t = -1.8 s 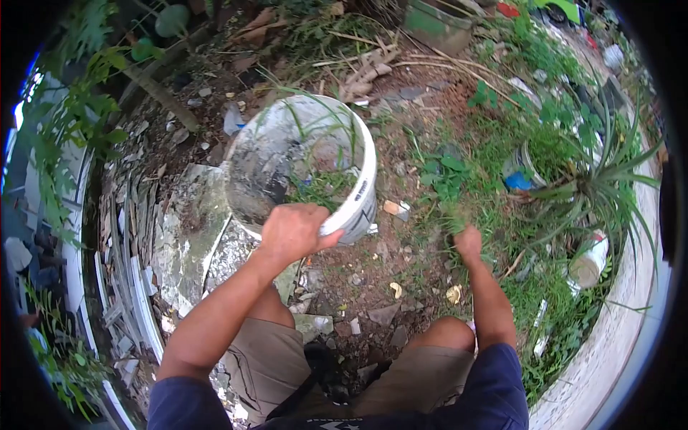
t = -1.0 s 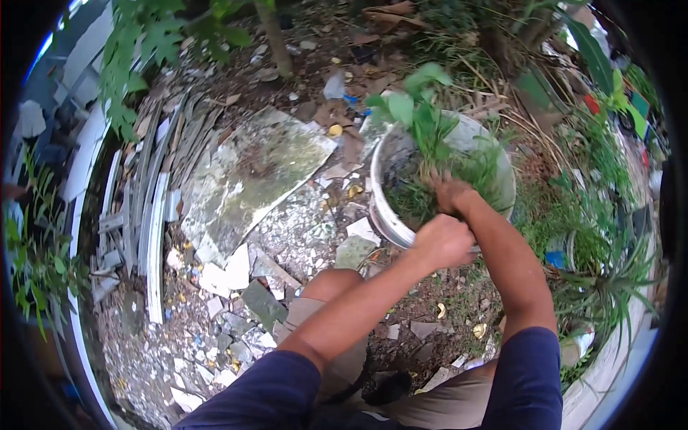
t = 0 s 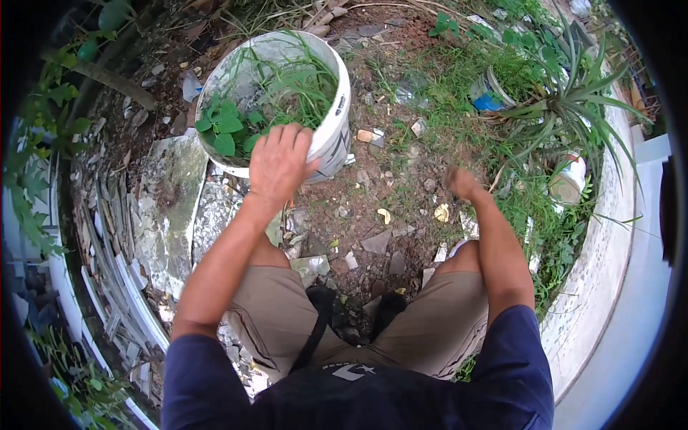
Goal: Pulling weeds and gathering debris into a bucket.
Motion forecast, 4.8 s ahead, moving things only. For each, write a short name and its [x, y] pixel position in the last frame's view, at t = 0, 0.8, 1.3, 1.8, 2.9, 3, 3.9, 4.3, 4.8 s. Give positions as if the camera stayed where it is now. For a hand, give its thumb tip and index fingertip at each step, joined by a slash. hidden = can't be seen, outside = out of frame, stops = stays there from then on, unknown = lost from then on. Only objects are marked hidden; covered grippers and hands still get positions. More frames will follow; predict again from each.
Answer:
white plastic paint bucket: [275, 105] [156, 198] [145, 208] [158, 209] [158, 215] [158, 215] [157, 211] stops
bunch of broad-leaved weeds and grass: [228, 126] [116, 204] [110, 221] stops
left hand: [321, 150]/[306, 138] [135, 256]/[121, 242] [152, 217]/[138, 221] [142, 238]/[131, 234] [137, 242]/[125, 238] [139, 243]/[126, 239] [140, 239]/[125, 236] stops
right hand: [445, 180]/[448, 174] [422, 185]/[422, 172] [351, 174]/[352, 165] [323, 142]/[318, 134] [322, 142]/[322, 139] [323, 143]/[324, 140] [322, 142]/[324, 141] [322, 143]/[325, 141] [332, 119]/[335, 118]

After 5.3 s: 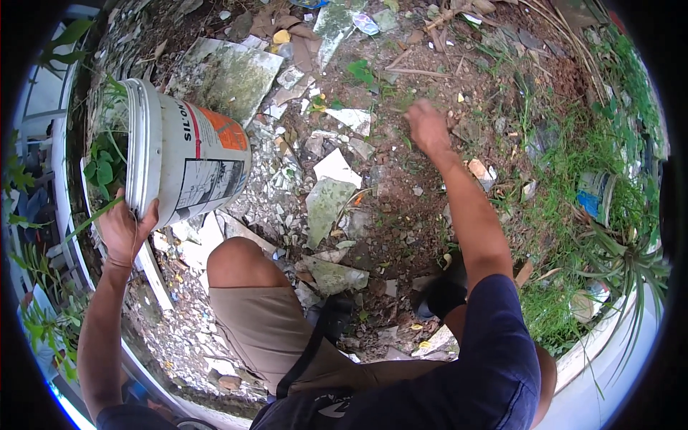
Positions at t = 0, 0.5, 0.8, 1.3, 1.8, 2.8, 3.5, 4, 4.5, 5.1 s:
white plastic paint bucket: [170, 154] [165, 150] [166, 148] [162, 144] [153, 150] [168, 154] [172, 148] [171, 148] [171, 143] [175, 149]
bunch of broad-leaved weeds and grass: [104, 163] [106, 162] [107, 158] [109, 156] [105, 162] [117, 173] [116, 166] stops
handful of dry sticks and small weeds: [415, 72] [415, 72] [415, 72] [415, 72] [415, 72] [415, 72] [415, 72] [414, 74] [425, 97] [443, 87]
left hand: [154, 204]/[129, 191] [158, 203]/[131, 189] [163, 201]/[133, 188] [167, 197]/[139, 191] [161, 203]/[136, 198] [157, 199]/[134, 199] [153, 203]/[127, 192] [151, 205]/[126, 191] [151, 194]/[126, 181] [149, 193]/[127, 182]
right hand: [409, 115]/[409, 112] [362, 108]/[363, 107] [346, 112]/[346, 105] [312, 131]/[303, 123] [325, 115]/[325, 99] [278, 82]/[273, 65] [366, 160]/[360, 158] [405, 67]/[404, 65] [409, 107]/[412, 105] [424, 105]/[424, 99]

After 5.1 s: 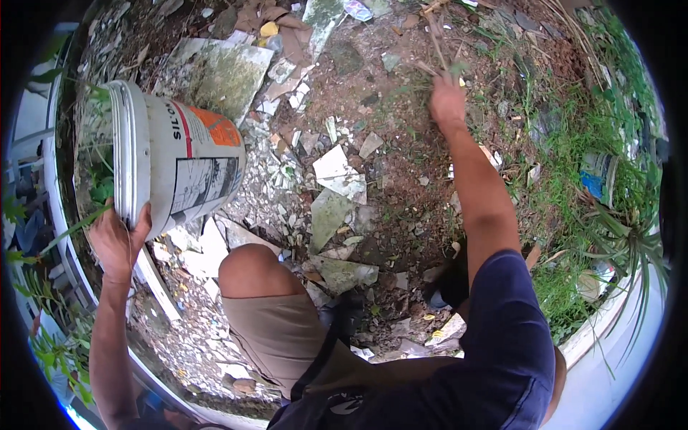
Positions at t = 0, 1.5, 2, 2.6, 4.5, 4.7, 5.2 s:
handful of dry sticks and small weeds: [441, 71] [422, 109] [465, 112] [447, 126] [409, 158] [385, 157] [407, 198]
left hand: [142, 209]/[118, 201] [148, 202]/[120, 199] [145, 201]/[120, 206] [142, 200]/[119, 199] [147, 196]/[119, 203] stops
right hand: [422, 91]/[421, 84] [407, 117]/[409, 111] [452, 116]/[457, 109] [436, 135]/[436, 127] [395, 180]/[390, 168] [388, 180]/[379, 174] [400, 219]/[397, 210]

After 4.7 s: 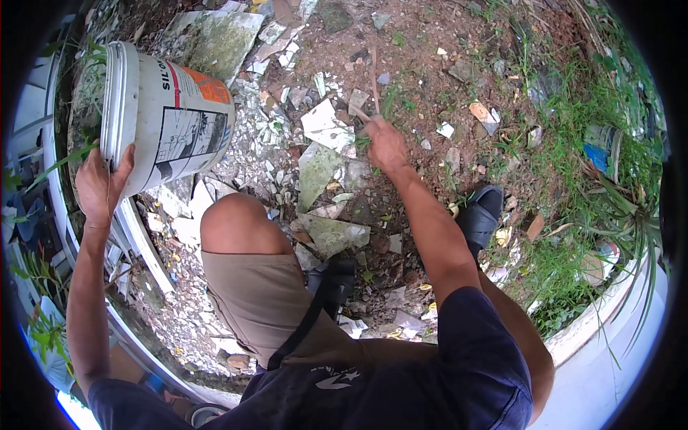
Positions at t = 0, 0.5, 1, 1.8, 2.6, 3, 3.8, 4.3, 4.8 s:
handful of dry sticks and small weeds: [373, 112] [397, 155] [482, 131] [384, 131] [461, 115] [455, 104] [440, 79] [443, 51] [445, 51]
right hand: [377, 138]/[368, 132] [391, 179]/[387, 169] [458, 137]/[467, 129] [373, 154]/[380, 142] [442, 126]/[446, 118] [430, 99]/[433, 98] [416, 72]/[411, 63] [418, 46]/[419, 41] [429, 55]/[425, 49]

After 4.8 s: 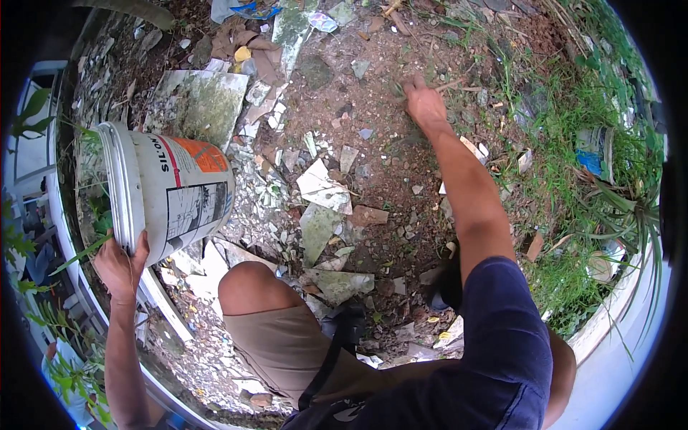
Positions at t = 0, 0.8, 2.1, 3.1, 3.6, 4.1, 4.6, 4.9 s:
white plastic paint bucket: [157, 195] [139, 191] [155, 199] [159, 195] stops
handful of dry sticks and small weeds: [430, 88] [117, 185] hidden hidden hidden hidden hidden hidden
small clump of grassy weeds: hidden hidden [460, 134] [452, 121] [464, 99] [488, 105] [497, 123] [489, 122]
left hand: [141, 234]/[114, 228] [156, 219]/[141, 215] [142, 223]/[122, 236] [139, 224]/[115, 224] [136, 225]/[110, 219] stops
right hand: [415, 95]/[410, 88] [105, 212]/[104, 205] [448, 151]/[448, 141] [445, 124]/[455, 126] [463, 100]/[472, 92] [489, 109]/[491, 109] [488, 130]/[495, 118] [486, 127]/[486, 121]

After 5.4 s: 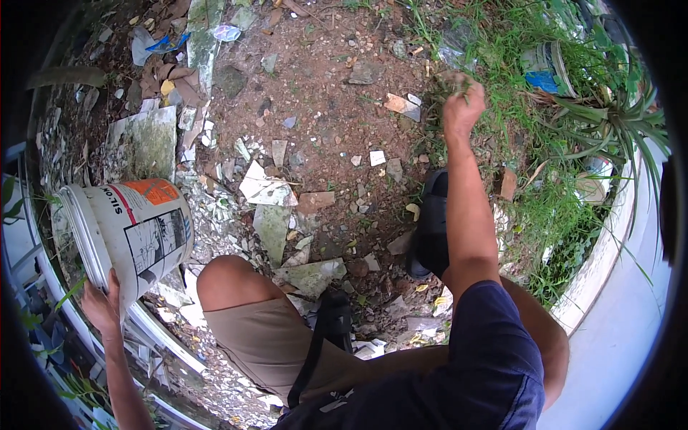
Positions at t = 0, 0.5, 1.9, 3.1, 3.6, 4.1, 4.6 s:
white plastic paint bucket: [122, 239] [121, 235] [111, 250] [129, 200] [97, 250] [108, 237] [110, 236]
bunch of broad-leaved weeds and grass: hidden hidden [81, 280] [97, 270] [83, 283] [81, 269] [82, 265]
small clump of grassy weeds: [454, 86] [422, 68] [445, 89] [80, 235] hidden hidden hidden
left hand: [108, 271]/[92, 279] [109, 268]/[91, 276] [119, 263]/[105, 275] [119, 268]/[105, 260] [125, 265]/[110, 270] [122, 272]/[98, 271] [123, 273]/[99, 274]
right hand: [457, 81]/[455, 73] [419, 74]/[416, 66] [435, 87]/[433, 88] [56, 284]/[53, 278] [263, 109]/[265, 95] [258, 107]/[259, 104] [232, 131]/[233, 129]

